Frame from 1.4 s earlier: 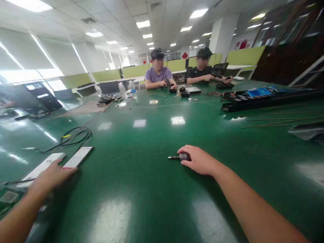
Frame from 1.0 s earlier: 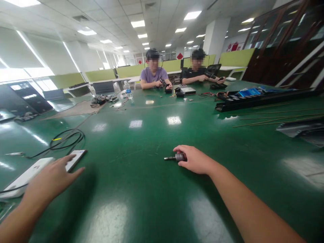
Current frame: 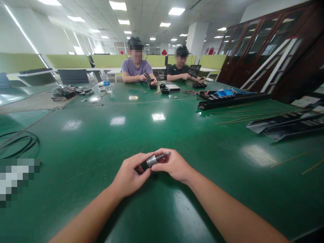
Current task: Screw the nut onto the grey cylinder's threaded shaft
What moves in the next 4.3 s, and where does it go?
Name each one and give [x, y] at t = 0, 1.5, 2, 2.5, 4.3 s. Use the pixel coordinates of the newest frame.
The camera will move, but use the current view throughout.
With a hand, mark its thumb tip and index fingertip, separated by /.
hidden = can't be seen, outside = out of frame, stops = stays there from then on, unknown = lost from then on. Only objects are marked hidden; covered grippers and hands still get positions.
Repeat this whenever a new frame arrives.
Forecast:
grey cylinder with threaded shaft: [151, 161] [147, 163] [146, 162] [145, 161] [137, 155]
small dark coiled nut: [160, 157] [156, 161] [156, 160] [157, 159] [167, 150]
left hand: [151, 169]/[156, 154] [151, 167]/[151, 159] [149, 166]/[150, 158] [148, 166]/[149, 157] [142, 158]/[139, 151]
right hand: [150, 171]/[151, 158] [155, 166]/[153, 163] [155, 165]/[155, 163] [156, 163]/[156, 161] [164, 154]/[165, 153]

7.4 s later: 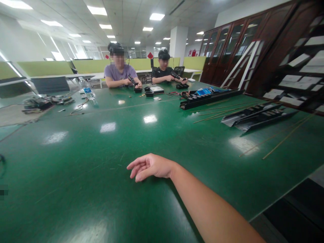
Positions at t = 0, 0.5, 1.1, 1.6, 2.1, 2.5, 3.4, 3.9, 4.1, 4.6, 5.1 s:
grey cylinder with threaded shaft: hidden hidden [108, 166] [124, 171] [126, 173] [126, 173] [125, 173] [125, 173] [125, 172] [123, 172] [122, 171]
right hand: [137, 183]/[127, 170] [137, 183]/[128, 171] [138, 164]/[137, 155] [136, 175]/[133, 164] [135, 177]/[131, 172] [135, 175]/[131, 172] [135, 175]/[133, 172] [135, 174]/[134, 172] [135, 173]/[134, 172] [134, 174]/[135, 171] [135, 171]/[135, 170]

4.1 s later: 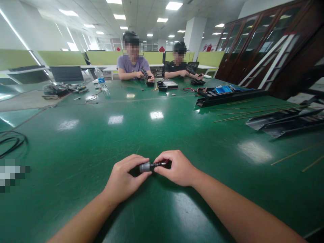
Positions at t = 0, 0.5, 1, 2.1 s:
small dark coiled nut: [156, 164] [156, 164] [158, 162] [161, 159]

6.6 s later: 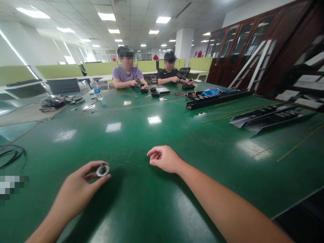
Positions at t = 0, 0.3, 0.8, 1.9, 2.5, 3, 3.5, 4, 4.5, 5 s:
grey cylinder with threaded shaft: [102, 170] [137, 164] [138, 165] [138, 164] [138, 164] [138, 164] [137, 164] [136, 163] [134, 162] [132, 161]
small dark coiled nut: hidden [144, 161] [147, 162] [147, 162] [147, 162] [147, 162] [148, 161] [149, 160] [151, 159] [152, 157]
left hand: [111, 174]/[106, 165] [144, 166]/[146, 158] [142, 168]/[142, 161] [142, 167]/[143, 161] [142, 167]/[142, 160] [141, 166]/[142, 159] [141, 166]/[141, 159] [139, 165]/[139, 158] [138, 165]/[138, 158] [137, 164]/[136, 157]
right hand: [150, 164]/[147, 158] [153, 164]/[147, 152] [149, 168]/[145, 160] [148, 167]/[147, 165] [148, 166]/[147, 164] [147, 166]/[147, 164] [148, 165]/[148, 164] [148, 164]/[149, 162] [149, 163]/[150, 162] [150, 161]/[150, 159]

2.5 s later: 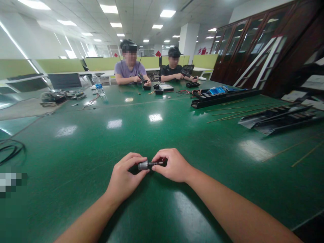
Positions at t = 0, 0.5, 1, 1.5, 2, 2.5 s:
grey cylinder with threaded shaft: [143, 165] [143, 165] [142, 165] [141, 164] [139, 163] [137, 162]
small dark coiled nut: [153, 163] [153, 163] [153, 162] [155, 161] [157, 160] [158, 158]
left hand: [147, 168]/[147, 161] [147, 167]/[147, 160] [146, 167]/[146, 160] [144, 167]/[145, 159] [143, 166]/[143, 159] [142, 165]/[141, 158]

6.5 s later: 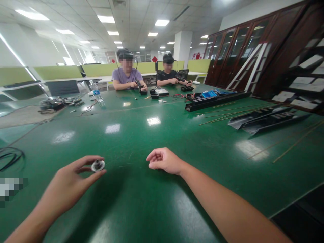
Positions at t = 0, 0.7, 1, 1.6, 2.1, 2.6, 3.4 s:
grey cylinder with threaded shaft: [98, 166] [132, 168] [134, 170] [136, 172] stops
small dark coiled nut: hidden [140, 166] [142, 168] [145, 170] stops
left hand: [112, 169]/[109, 159] [135, 173]/[134, 164] [137, 175]/[137, 166] [140, 176]/[140, 168] stops
right hand: [148, 169]/[147, 162] [147, 174]/[143, 161] [146, 177]/[142, 166] [144, 177]/[141, 171] [144, 174]/[142, 172] stops

